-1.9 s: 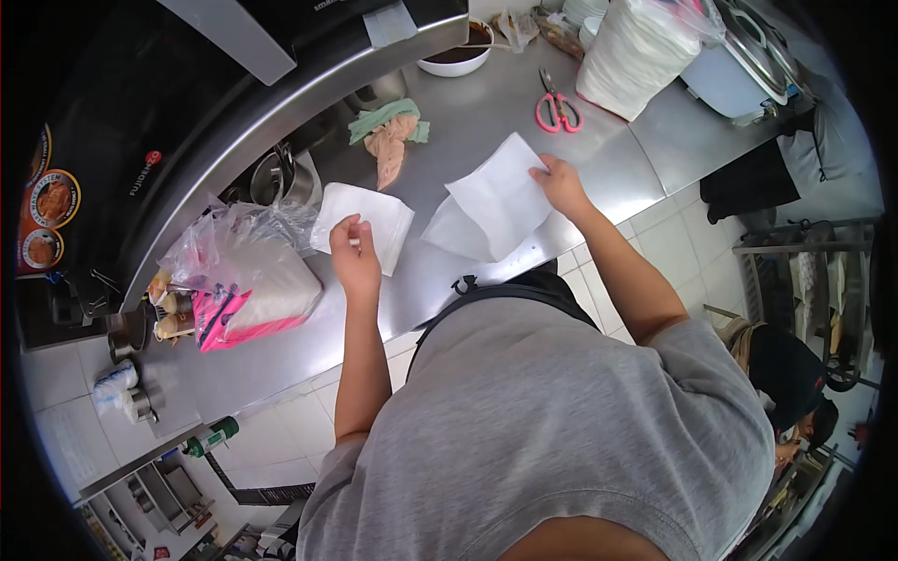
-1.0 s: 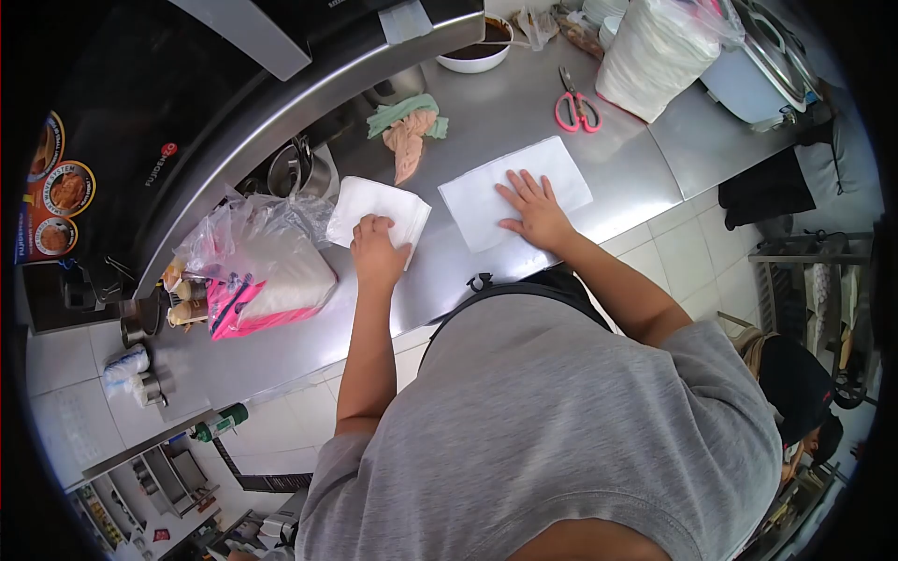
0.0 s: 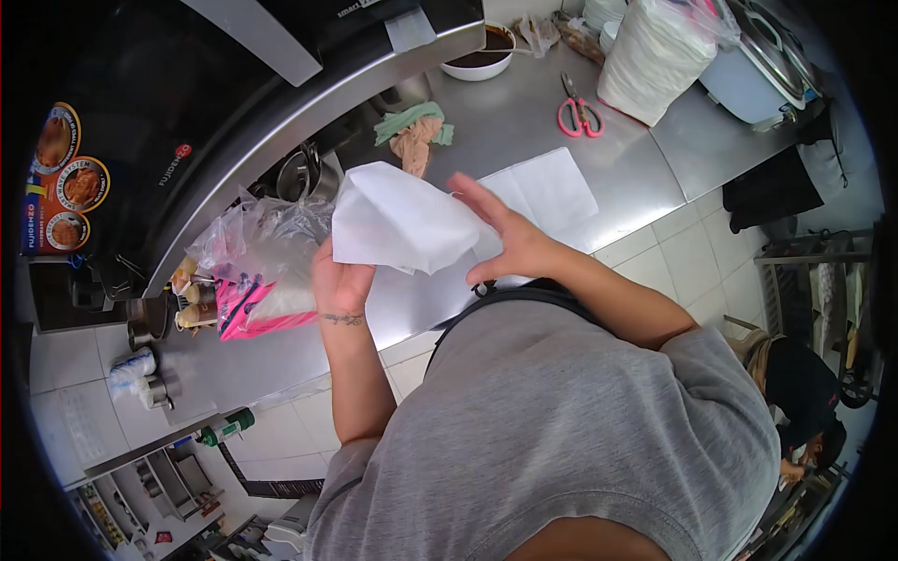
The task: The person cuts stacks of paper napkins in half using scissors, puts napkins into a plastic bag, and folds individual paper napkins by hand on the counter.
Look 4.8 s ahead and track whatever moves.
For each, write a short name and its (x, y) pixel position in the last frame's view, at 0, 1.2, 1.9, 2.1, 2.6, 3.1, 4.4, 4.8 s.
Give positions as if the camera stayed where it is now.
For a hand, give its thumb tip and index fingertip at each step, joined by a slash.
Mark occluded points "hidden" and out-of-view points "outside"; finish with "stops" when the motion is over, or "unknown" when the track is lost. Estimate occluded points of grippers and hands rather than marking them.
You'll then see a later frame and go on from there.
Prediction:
white paper napkin: (400, 220) (524, 198) (524, 202) (523, 201) stops
white paper napkin: hidden (380, 224) (380, 224) (380, 224) (380, 224) (387, 225) (459, 207) (519, 193)
left hand: (336, 229)/(351, 208) (465, 206)/(465, 209) (462, 204)/(457, 214) (460, 206)/(452, 216) (411, 235)/(392, 216) (388, 238)/(383, 237) (381, 229)/(392, 213) (480, 232)/(451, 216)
right hand: (471, 282)/(458, 178) (580, 161)/(585, 162) (574, 172)/(582, 173) (572, 174)/(580, 174) (511, 230)/(510, 193) (513, 219)/(510, 184) (521, 193)/(504, 177) (526, 198)/(509, 156)

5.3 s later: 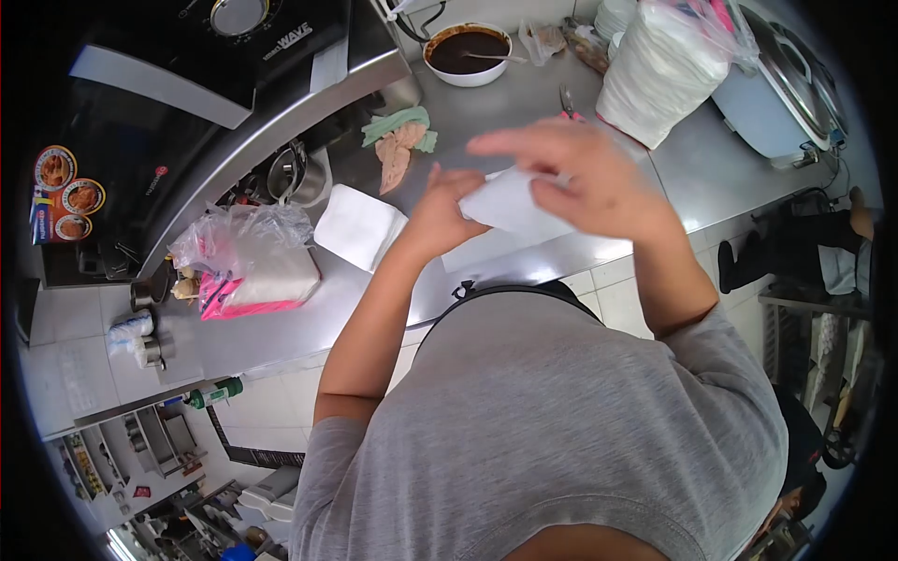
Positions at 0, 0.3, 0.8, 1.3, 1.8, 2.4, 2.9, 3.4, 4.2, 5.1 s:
white paper napkin: (512, 205) (525, 191) (522, 188) (500, 201) (488, 191) (488, 191) (488, 191) (488, 191) hidden hidden
white paper napkin: (359, 227) (359, 227) (359, 227) (359, 227) (359, 227) (361, 225) (360, 228) (380, 247) (440, 198) (491, 208)
left hand: (491, 230)/(491, 188) (495, 230)/(488, 193) (455, 205)/(448, 198) (446, 218)/(436, 217) (406, 229)/(386, 207) (374, 240)/(365, 237) (357, 245)/(356, 247) (313, 209)/(326, 193) (462, 217)/(448, 142) (437, 222)/(428, 213)
right hand: (534, 180)/(483, 143) (588, 162)/(562, 118) (583, 157)/(575, 133) (559, 192)/(564, 173) (510, 221)/(503, 186) unknown

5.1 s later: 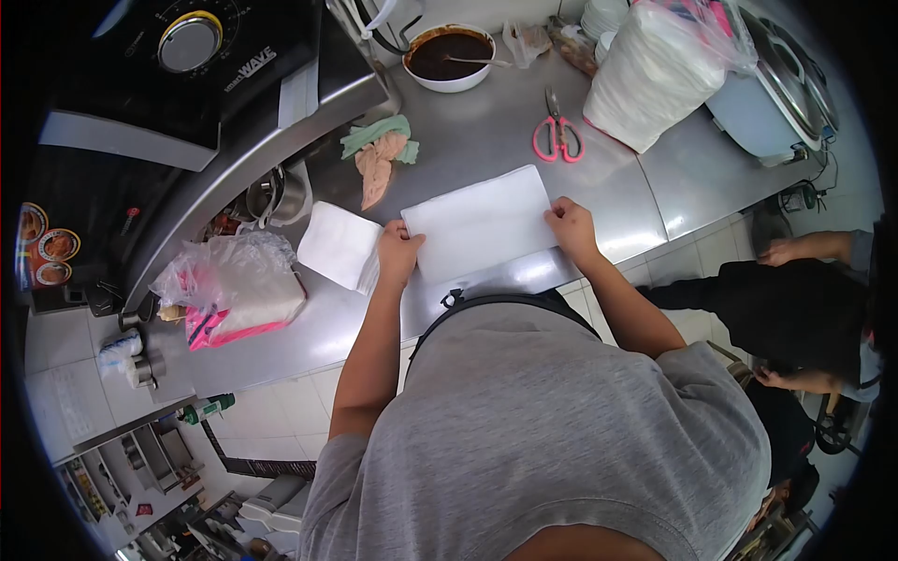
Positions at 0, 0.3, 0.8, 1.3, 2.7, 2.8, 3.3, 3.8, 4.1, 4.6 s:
white paper napkin: (338, 245) (338, 245) (338, 245) (346, 245) (478, 218) stops
left hand: (422, 237)/(412, 227) (421, 236)/(410, 226) (372, 259)/(357, 239) (343, 251)/(345, 251) (433, 239)/(405, 222) (428, 242)/(401, 223) (427, 242)/(404, 225) (367, 263)/(350, 242) (355, 257)/(348, 253) (362, 260)/(351, 254)
right hand: (549, 213)/(552, 213) (549, 215)/(553, 213) (486, 251)/(479, 220) (492, 253)/(482, 223) (540, 208)/(543, 179) (545, 210)/(548, 180) (543, 211)/(549, 179) (495, 251)/(486, 223) (488, 254)/(478, 228) (490, 253)/(480, 228)

